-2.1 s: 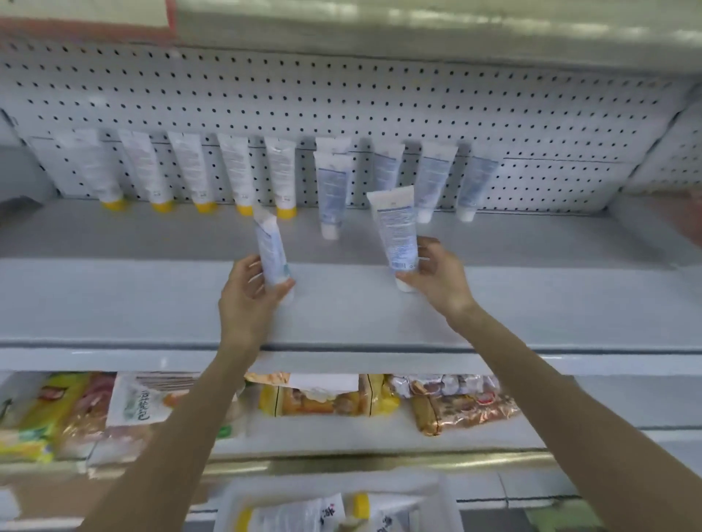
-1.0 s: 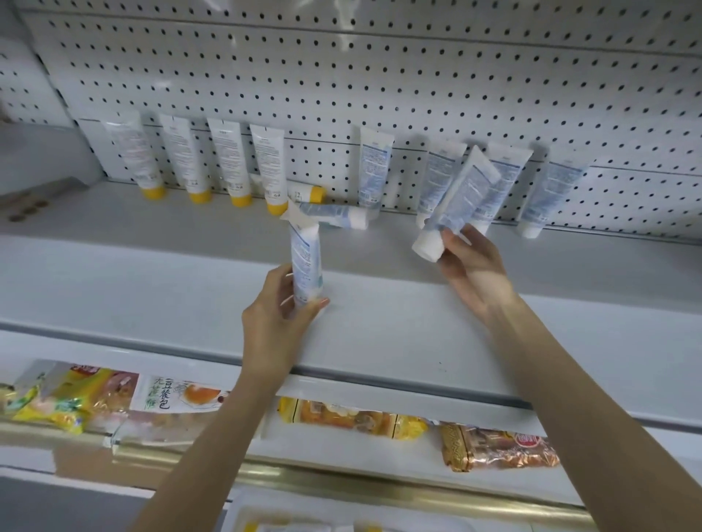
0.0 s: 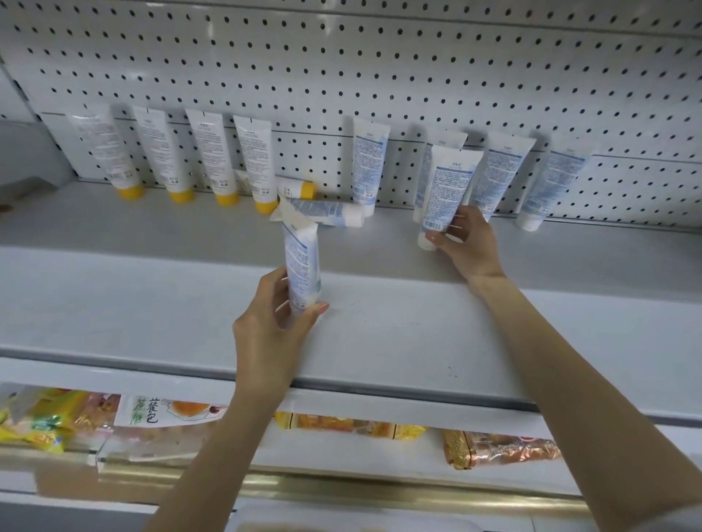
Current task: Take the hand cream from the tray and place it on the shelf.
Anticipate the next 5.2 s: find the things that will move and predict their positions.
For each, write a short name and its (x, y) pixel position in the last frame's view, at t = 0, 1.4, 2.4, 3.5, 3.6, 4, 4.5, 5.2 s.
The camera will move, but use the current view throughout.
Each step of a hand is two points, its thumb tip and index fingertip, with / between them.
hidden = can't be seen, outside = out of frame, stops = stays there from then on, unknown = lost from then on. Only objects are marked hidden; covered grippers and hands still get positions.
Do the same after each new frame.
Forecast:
blue and white hand cream tube: (302, 260) (183, 232) (183, 232) (129, 222) stops
blue and white hand cream tube: (325, 213) (309, 227) (376, 191) (382, 194) stops
white tube with yellow cap: (282, 188) (282, 188) (282, 188) (281, 186) (282, 186) (281, 188) (294, 198) (299, 196)
left hand: (325, 304)/(297, 269) (205, 271)/(179, 245) (204, 271)/(179, 245) (159, 253)/(133, 233) stops
right hand: (427, 233)/(446, 211) (338, 246)/(357, 233) (362, 224)/(384, 218) (301, 189)/(308, 179) (299, 189)/(307, 179) (295, 193)/(310, 182) (308, 202)/(327, 201) (309, 204)/(325, 200)

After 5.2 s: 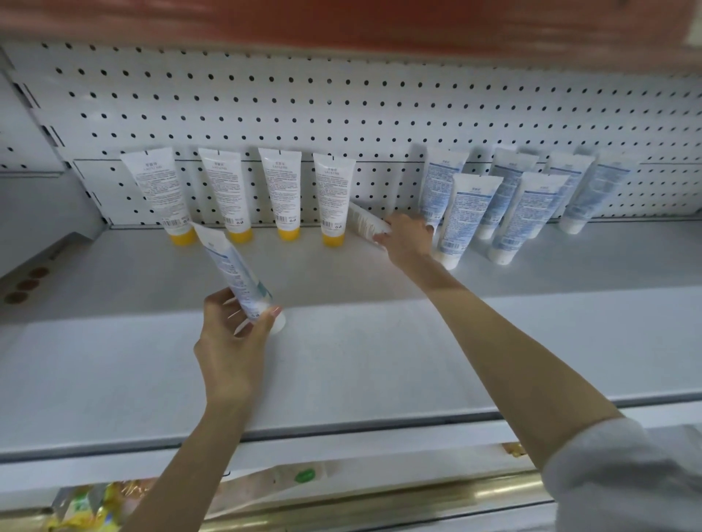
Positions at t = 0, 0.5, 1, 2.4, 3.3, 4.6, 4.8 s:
blue and white hand cream tube: (240, 277) (240, 277) (241, 278) (241, 277) (266, 274) (574, 222) (568, 218)
white tube with yellow cap: (367, 225) (374, 203) (385, 195) stops
left hand: (276, 305)/(244, 288) (276, 305)/(243, 289) (276, 306)/(243, 289) (276, 305)/(243, 288) (284, 312)/(258, 291) (538, 352)/(491, 303) (538, 353)/(490, 303)
right hand: (378, 232)/(389, 225) (381, 220)/(387, 232) (381, 216)/(389, 211) (329, 228)/(342, 222) (341, 247)/(335, 247) (571, 238)/(574, 220) (560, 242)/(561, 225)

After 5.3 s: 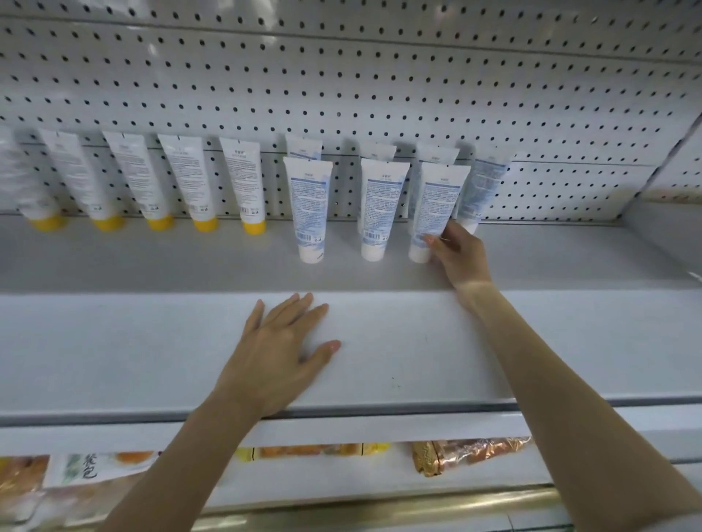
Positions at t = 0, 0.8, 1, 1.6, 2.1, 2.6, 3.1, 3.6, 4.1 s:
white tube with yellow cap: (140, 180) (140, 180) (140, 180) (140, 180) (140, 180) (145, 177) (122, 176) (102, 175) (136, 178)
white tube with yellow cap: (81, 180) (81, 180) (81, 180) (76, 176) (75, 176) (67, 177) stops
white tube with yellow cap: (22, 181) (22, 181) (22, 181) (19, 175) (21, 176) (15, 176) (16, 176) (4, 179) (4, 179)
left hand: (332, 342)/(325, 295) (17, 247)/outside (29, 220)/(19, 203) (31, 212)/(42, 201) (33, 216)/(37, 200) (34, 215)/(35, 199) (32, 216)/(34, 203) (87, 227)/(85, 208) (143, 216)/(129, 204)
right hand: (425, 237)/(426, 225) (145, 256)/(157, 233) (86, 238)/(112, 215) (81, 212)/(107, 206) (76, 211)/(102, 205) (141, 209)/(183, 200) (133, 210)/(156, 206) (196, 213)/(231, 209) (188, 216)/(212, 212)

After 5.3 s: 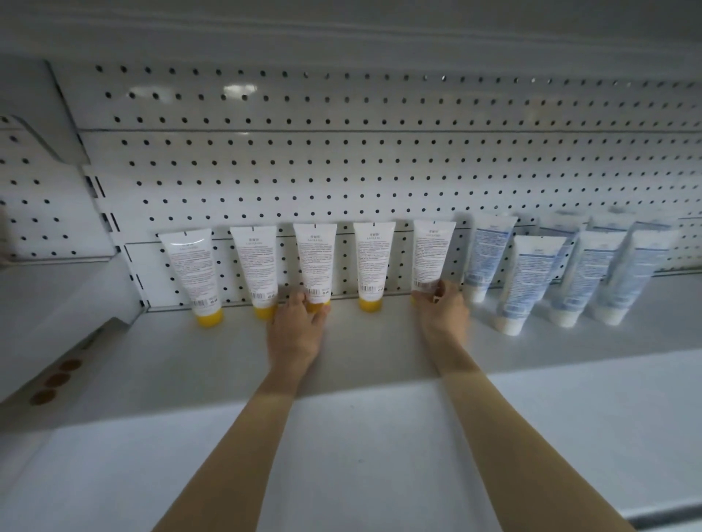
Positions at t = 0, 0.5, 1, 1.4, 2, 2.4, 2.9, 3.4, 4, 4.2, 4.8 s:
left hand: (324, 303)/(305, 300) (337, 330)/(306, 327) (408, 428)/(355, 379) outside outside outside outside outside outside outside unknown
right hand: (418, 291)/(434, 285) (416, 315)/(442, 292) (489, 455)/(475, 374) outside outside outside outside outside outside outside outside

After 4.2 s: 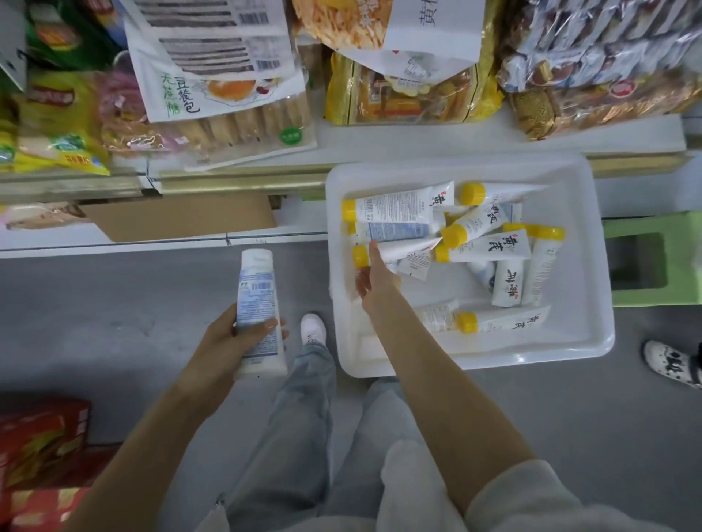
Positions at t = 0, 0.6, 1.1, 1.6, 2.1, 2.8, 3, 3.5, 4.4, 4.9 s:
blue and white hand cream tube: (259, 313) (241, 248) outside hidden hidden outside outside outside hidden outside
white tube with yellow cap: (395, 250) (390, 216) hidden hidden hidden outside outside hidden hidden hidden
left hand: (273, 321)/(272, 300) (254, 285)/(249, 242) outside unknown
right hand: (367, 237)/(367, 264) (371, 245)/(357, 242) outside unknown

